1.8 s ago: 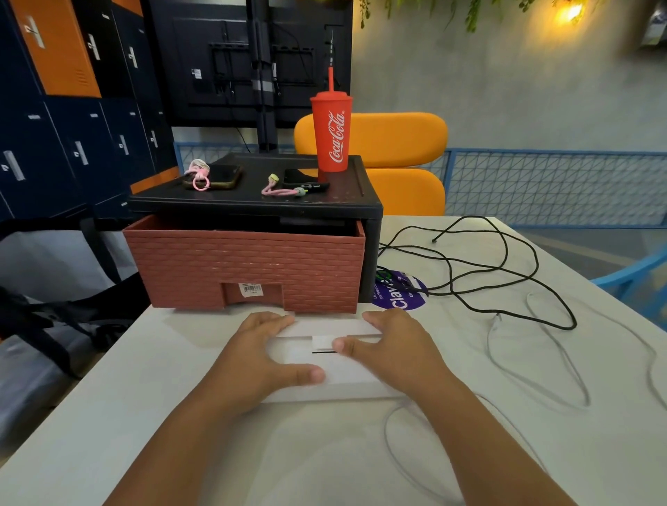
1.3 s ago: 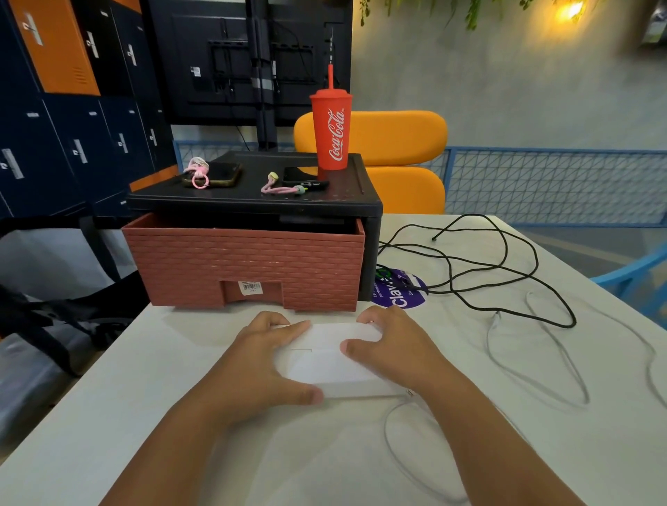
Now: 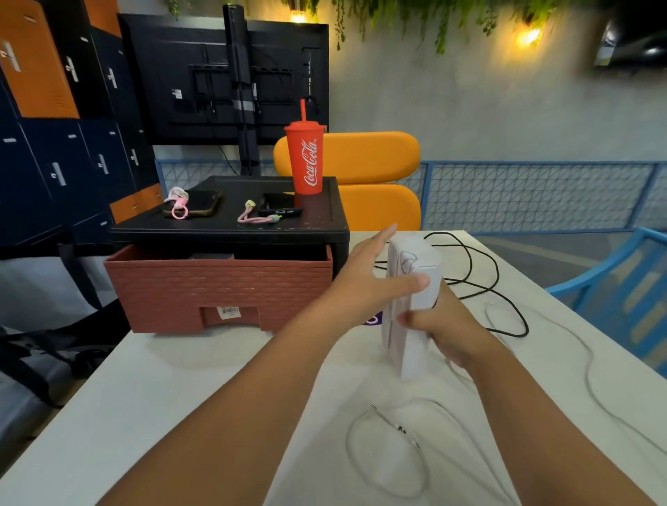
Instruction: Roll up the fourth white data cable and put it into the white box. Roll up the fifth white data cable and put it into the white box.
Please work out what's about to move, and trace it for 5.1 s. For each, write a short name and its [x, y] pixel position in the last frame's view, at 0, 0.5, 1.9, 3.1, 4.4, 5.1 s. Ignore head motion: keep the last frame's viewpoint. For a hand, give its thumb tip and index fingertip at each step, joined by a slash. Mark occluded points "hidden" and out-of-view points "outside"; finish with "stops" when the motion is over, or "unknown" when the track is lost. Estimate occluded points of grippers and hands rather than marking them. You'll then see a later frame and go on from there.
white cardboard box: [411, 303] [430, 314] [393, 324] [393, 324] [293, 142] [240, 243]
reddish-brown plastic drawer: [222, 291] [222, 291] [222, 296] [219, 358] stops
left hand: [426, 275]/[397, 220] [448, 294]/[428, 248] [257, 268]/[261, 271] [262, 346]/[267, 331] [323, 178]/[304, 115] [218, 283]/[250, 193]
right hand: [398, 323]/[387, 259] [409, 338]/[404, 275] [307, 230]/[312, 217] [341, 221]/[348, 190] [297, 265]/[306, 110] [284, 293]/[253, 187]

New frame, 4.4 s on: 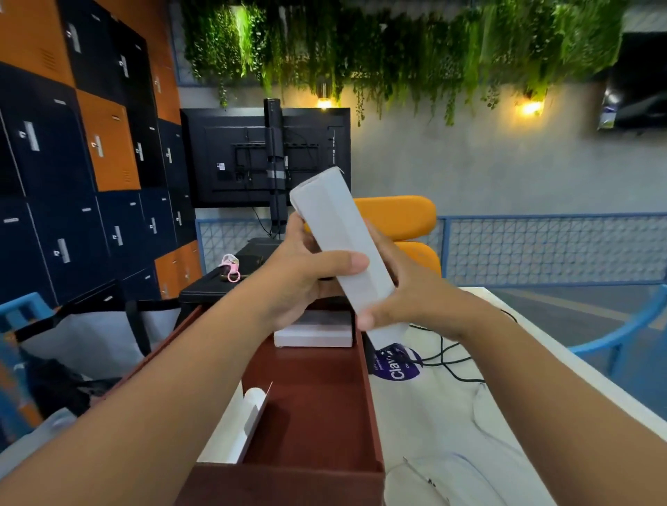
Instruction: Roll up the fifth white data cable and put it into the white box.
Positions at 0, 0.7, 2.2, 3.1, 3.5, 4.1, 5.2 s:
white cardboard box: [348, 256] [298, 311] [314, 346] [318, 338] [308, 339] [308, 339] hidden
reddish-brown plastic drawer: [281, 417] [281, 417] [281, 417] [281, 417] [281, 417] [256, 400] [272, 344]
left hand: [364, 273]/[345, 218] [275, 340]/[299, 267] [297, 381]/[286, 315] [315, 349]/[311, 317] [287, 395]/[295, 372] [306, 436]/[274, 445] [303, 316]/[308, 313]
right hand: [348, 333]/[348, 218] [326, 350]/[303, 265] [340, 349]/[352, 305] [335, 334]/[348, 299] [344, 299]/[350, 281] [358, 298]/[353, 282] [355, 295]/[356, 285]

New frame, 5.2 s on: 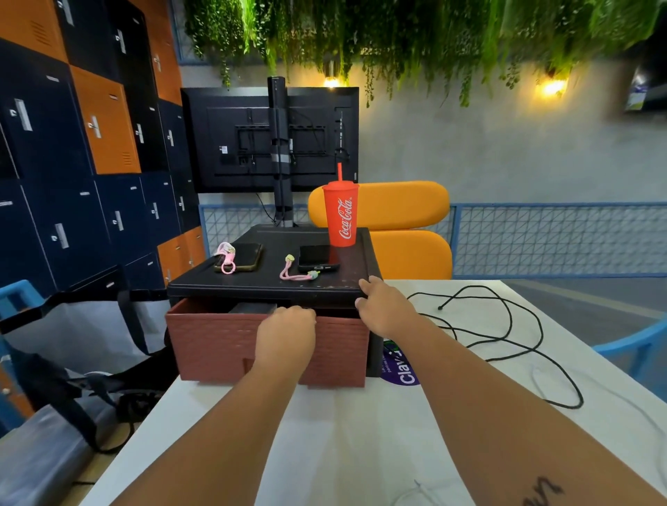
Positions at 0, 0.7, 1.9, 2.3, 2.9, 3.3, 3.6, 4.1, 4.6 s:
white data cable: [552, 417] [552, 417] outside [516, 500] [339, 446] [369, 451] [383, 417] [374, 408] [335, 432]
left hand: [303, 315]/[308, 310] [360, 415]/[349, 369] [294, 426]/[319, 424] [341, 378]/[367, 370] [299, 373]/[307, 352] [358, 402]/[379, 406] [383, 408]/[401, 438] [356, 389]/[371, 407] [301, 375]/[313, 356]
right hand: [362, 292]/[363, 279] [447, 471]/[434, 426] [458, 441]/[430, 418] [384, 428]/[364, 394] [335, 453]/[354, 483] [359, 461]/[385, 453] [415, 385]/[414, 396] [416, 414]/[382, 390] [350, 456]/[363, 468]

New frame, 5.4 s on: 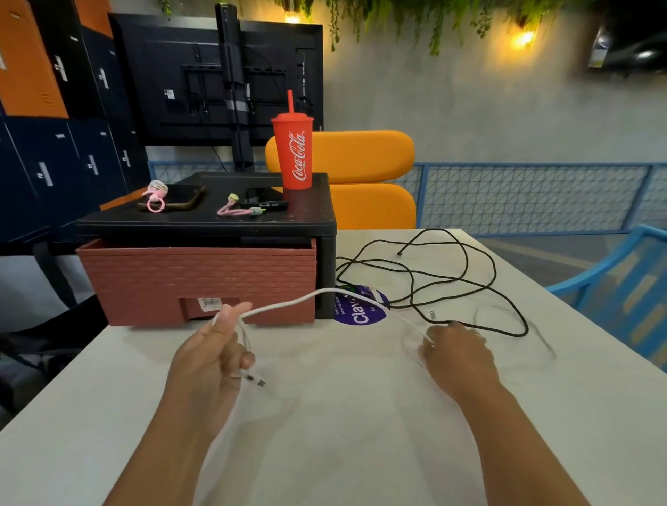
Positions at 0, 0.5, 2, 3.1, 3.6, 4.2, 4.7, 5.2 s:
white data cable: [323, 292] [302, 294] [304, 363] [336, 357] [313, 352] [309, 364] [275, 360] [324, 371]
left hand: [230, 305]/[253, 301] [214, 305]/[235, 329] [296, 331]/[312, 359] [325, 336]/[355, 361] [296, 325]/[307, 347] [294, 329]/[313, 348] [252, 315]/[269, 287] [314, 332]/[329, 372]
right hand: [425, 337]/[427, 337] [383, 433]/[394, 433] [313, 333]/[304, 343] [339, 312]/[346, 335] [316, 325]/[316, 361] [315, 332]/[316, 367] [289, 394]/[331, 415] [306, 354]/[331, 368]

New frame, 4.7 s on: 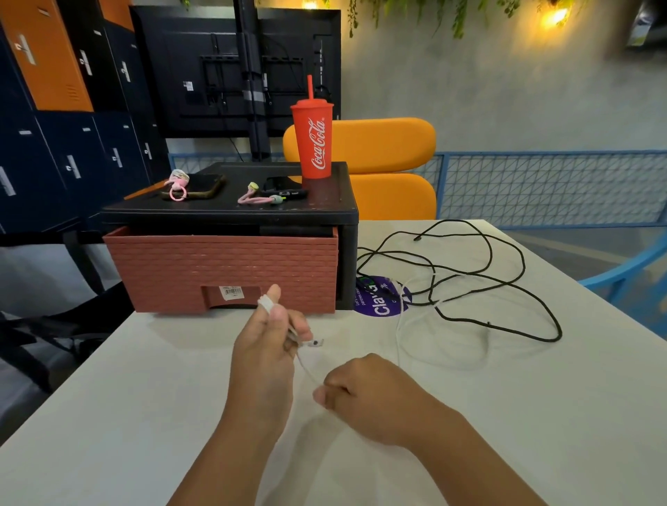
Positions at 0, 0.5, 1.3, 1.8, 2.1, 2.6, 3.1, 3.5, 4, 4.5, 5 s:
white data cable: [297, 349] [348, 362] [348, 365] [307, 341] [303, 346] [341, 368] [326, 351] [348, 333] [346, 333] [348, 325] [351, 332]
left hand: [275, 303]/[292, 275] [337, 322]/[352, 363] [328, 320]/[336, 344] [288, 305]/[319, 292] [293, 313]/[304, 293] [345, 329]/[361, 362] [311, 306]/[322, 341] [362, 359]/[361, 342] [301, 325]/[309, 327] [331, 322]/[348, 310] [321, 319]/[354, 331]
right hand: [311, 383]/[355, 407] [329, 344]/[356, 358] [344, 315]/[345, 349] [334, 363]/[340, 392] [309, 403]/[334, 432] [341, 329]/[365, 357] [331, 320]/[321, 362] [363, 299]/[366, 334] [360, 303]/[368, 342] [365, 297]/[343, 322] [362, 303]/[356, 331]

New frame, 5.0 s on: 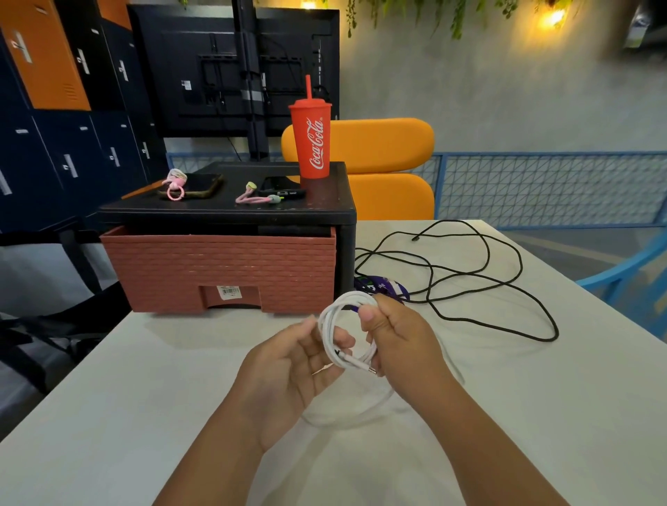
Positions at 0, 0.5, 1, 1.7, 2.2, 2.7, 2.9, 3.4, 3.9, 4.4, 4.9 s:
white data cable: [348, 332] [327, 353] [298, 322] [300, 332] [279, 324] [329, 339] [338, 340] [323, 344] [324, 348] [324, 357] [326, 365]
left hand: [318, 318]/[352, 331] [319, 308]/[333, 335] [268, 301]/[307, 289] [302, 312]/[326, 309] [297, 317]/[300, 336] [338, 340]/[350, 320] [346, 336]/[369, 334] [315, 313]/[333, 329] [326, 328]/[338, 337] [312, 309]/[329, 343] [321, 312]/[336, 349]
right hand: [360, 303]/[354, 331] [337, 313]/[335, 350] [369, 324]/[358, 329] [321, 378]/[326, 391] [341, 341]/[350, 354] [413, 327]/[407, 317] [435, 307]/[417, 281] [374, 325]/[349, 314] [339, 334]/[319, 296] [335, 326]/[306, 316] [335, 312]/[331, 340]

